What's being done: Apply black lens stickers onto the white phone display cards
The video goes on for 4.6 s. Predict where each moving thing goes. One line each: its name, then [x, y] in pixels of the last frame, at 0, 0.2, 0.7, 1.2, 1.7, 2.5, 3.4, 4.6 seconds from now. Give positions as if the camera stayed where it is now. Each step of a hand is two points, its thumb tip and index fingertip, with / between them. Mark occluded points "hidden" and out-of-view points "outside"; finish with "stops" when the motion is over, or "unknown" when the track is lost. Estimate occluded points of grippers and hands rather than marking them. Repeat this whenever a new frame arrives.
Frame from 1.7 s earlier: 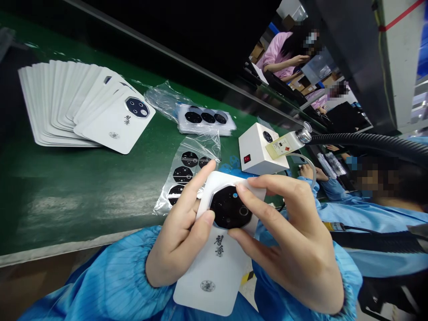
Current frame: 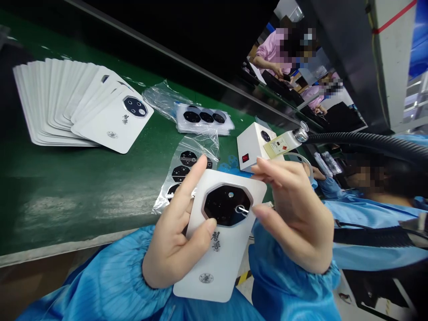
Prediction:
white phone display card with black lens sticker: [217, 235] [220, 235] [221, 238] [217, 241] [216, 238] [220, 243] [204, 123] [268, 76]
white phone display card: [115, 119] [115, 119] [115, 119] [115, 119] [115, 119] [115, 119] [115, 119] [47, 151]
blue protective film: [135, 106] [135, 106] [135, 106] [135, 106] [135, 106] [135, 106] [135, 106] [64, 126]
left hand: [216, 213]/[202, 157] [221, 220]/[210, 163] [216, 211]/[200, 157] [224, 208]/[201, 151] [227, 218]/[196, 153] [220, 221]/[198, 157] [155, 162]/[129, 130] [54, 147]/[114, 140]
right hand: [254, 204]/[254, 162] [252, 194]/[248, 194] [244, 191]/[246, 201] [235, 189]/[247, 203] [234, 210]/[225, 203] [242, 212]/[233, 207] [224, 111]/[220, 120] [136, 177]/[117, 166]

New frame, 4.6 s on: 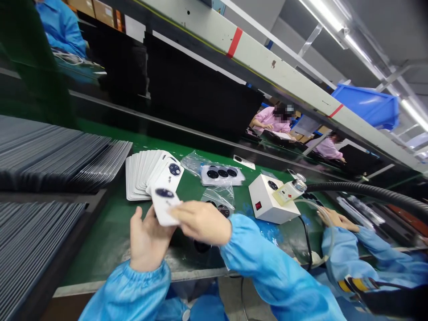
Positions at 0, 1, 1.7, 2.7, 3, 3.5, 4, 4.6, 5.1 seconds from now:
white phone display card: [166, 205] [223, 254] [221, 254] [219, 251] outside outside [233, 308] [187, 247] [196, 247]
blue protective film: [165, 193] [230, 231] [230, 231] [251, 229] [251, 224] [249, 224] [246, 225] hidden hidden
white wiping cloth: [238, 250] [238, 250] [238, 250] [238, 250] [238, 250] [238, 250] [238, 250] [222, 244] [233, 237]
left hand: [146, 202]/[169, 196] [225, 240]/[228, 220] [224, 241]/[227, 220] [220, 227]/[212, 207] [287, 297]/[283, 270] [354, 304]/[351, 300] [247, 281]/[245, 248] [194, 222]/[184, 200] [201, 226]/[192, 202]
right hand: [179, 222]/[169, 213] [241, 218]/[240, 219] [239, 219]/[239, 225] [261, 230]/[259, 233] [252, 218]/[254, 214] [251, 220]/[253, 217] [249, 225]/[246, 225] [218, 246]/[217, 241] [226, 241]/[227, 242]

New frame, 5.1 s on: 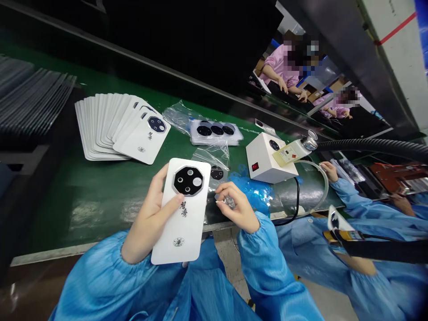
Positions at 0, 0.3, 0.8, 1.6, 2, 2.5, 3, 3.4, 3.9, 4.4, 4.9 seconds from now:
white phone display card: [182, 211] [202, 212] [208, 225] [209, 232] [209, 232] [209, 230] [209, 228] [209, 227] [205, 215] [166, 203] [185, 207]
white wiping cloth: [226, 202] [243, 215] [236, 218] [235, 229] [237, 232] [234, 229] [232, 223] [231, 222] [220, 206] [219, 200] [227, 202]
left hand: [186, 191]/[175, 163] [200, 194]/[190, 162] [204, 202]/[193, 165] [206, 210]/[194, 168] [206, 211]/[195, 168] [206, 211]/[194, 167] [208, 212]/[194, 169] [205, 209]/[193, 168] [201, 203]/[188, 163] [164, 182]/[137, 153] unknown
right hand: [218, 202]/[220, 204] [239, 213]/[242, 214] [242, 214]/[237, 220] [233, 222]/[232, 226] [235, 222]/[233, 229] [232, 221]/[230, 225] [231, 215]/[230, 222] [231, 214]/[229, 220] [227, 199]/[225, 205] [214, 192]/[215, 192] [227, 166]/[228, 164]

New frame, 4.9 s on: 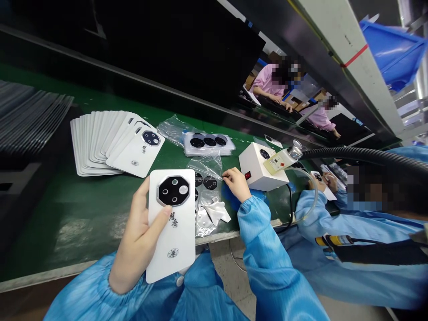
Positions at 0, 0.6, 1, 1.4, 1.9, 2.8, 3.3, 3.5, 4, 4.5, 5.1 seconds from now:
white phone display card: [176, 219] [197, 223] [200, 224] [202, 220] [201, 218] [193, 216] [198, 214] [198, 215] [199, 211] [201, 208] [190, 223]
small black adhesive piece: [223, 176] [226, 197] [211, 207] [204, 207] [205, 207] [209, 207] [201, 203] stops
right hand: [220, 176]/[222, 173] [227, 196]/[229, 198] [214, 212]/[209, 210] [209, 209]/[207, 208] [210, 208]/[208, 210] [211, 210]/[209, 211] [206, 204]/[203, 206] [205, 204]/[203, 207] [208, 205]/[202, 211] [204, 203]/[200, 209] [205, 203]/[203, 207]

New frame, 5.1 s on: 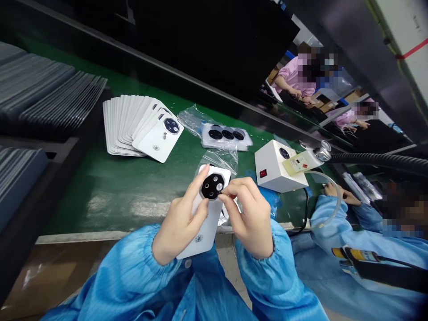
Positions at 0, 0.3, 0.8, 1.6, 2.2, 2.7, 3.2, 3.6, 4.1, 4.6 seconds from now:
white phone display card: [206, 211] [207, 211] [208, 204] [211, 200] [196, 208] [197, 213] [170, 205] [163, 212] stops
small black adhesive piece: [220, 193] [213, 190] [213, 194] [213, 196] [224, 217] [207, 191] [206, 177] [183, 185] [156, 186] [155, 186]
left hand: [206, 198]/[206, 166] [207, 201]/[205, 166] [209, 205]/[212, 177] [208, 208]/[211, 172] [200, 200]/[197, 163] [195, 198]/[188, 161] [165, 190]/[152, 160] [156, 202]/[148, 176] [147, 213]/[150, 198] [149, 213]/[151, 200]
right hand: [224, 194]/[221, 198] [220, 192]/[215, 194] [220, 197]/[213, 196] [220, 197]/[214, 203] [227, 211]/[222, 215] [214, 192]/[209, 191] [209, 178]/[206, 179] [186, 184]/[183, 187] [158, 182]/[159, 188] [158, 184]/[158, 190]

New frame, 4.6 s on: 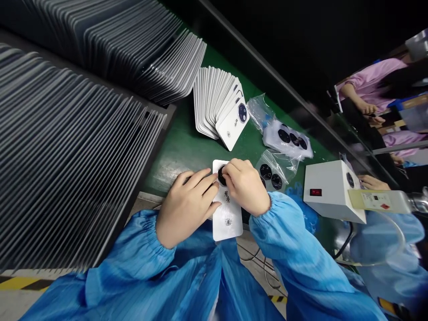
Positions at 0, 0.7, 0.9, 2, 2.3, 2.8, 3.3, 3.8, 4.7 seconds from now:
small black adhesive piece: [223, 174] hidden hidden hidden hidden hidden [224, 173] [249, 222] [264, 220]
left hand: [219, 199]/[220, 187] [224, 200]/[221, 187] [222, 200]/[221, 188] [223, 200]/[222, 194] [222, 199]/[222, 194] [221, 199]/[223, 194] [220, 199]/[223, 194] [230, 201]/[240, 194] [259, 209]/[250, 235]
right hand: [227, 173]/[224, 178] [223, 175]/[220, 178] [222, 174]/[220, 178] [225, 172]/[222, 175] [219, 171]/[219, 174] [225, 169]/[222, 172] [228, 174]/[224, 177] [255, 225]/[248, 167] [279, 244]/[280, 220]

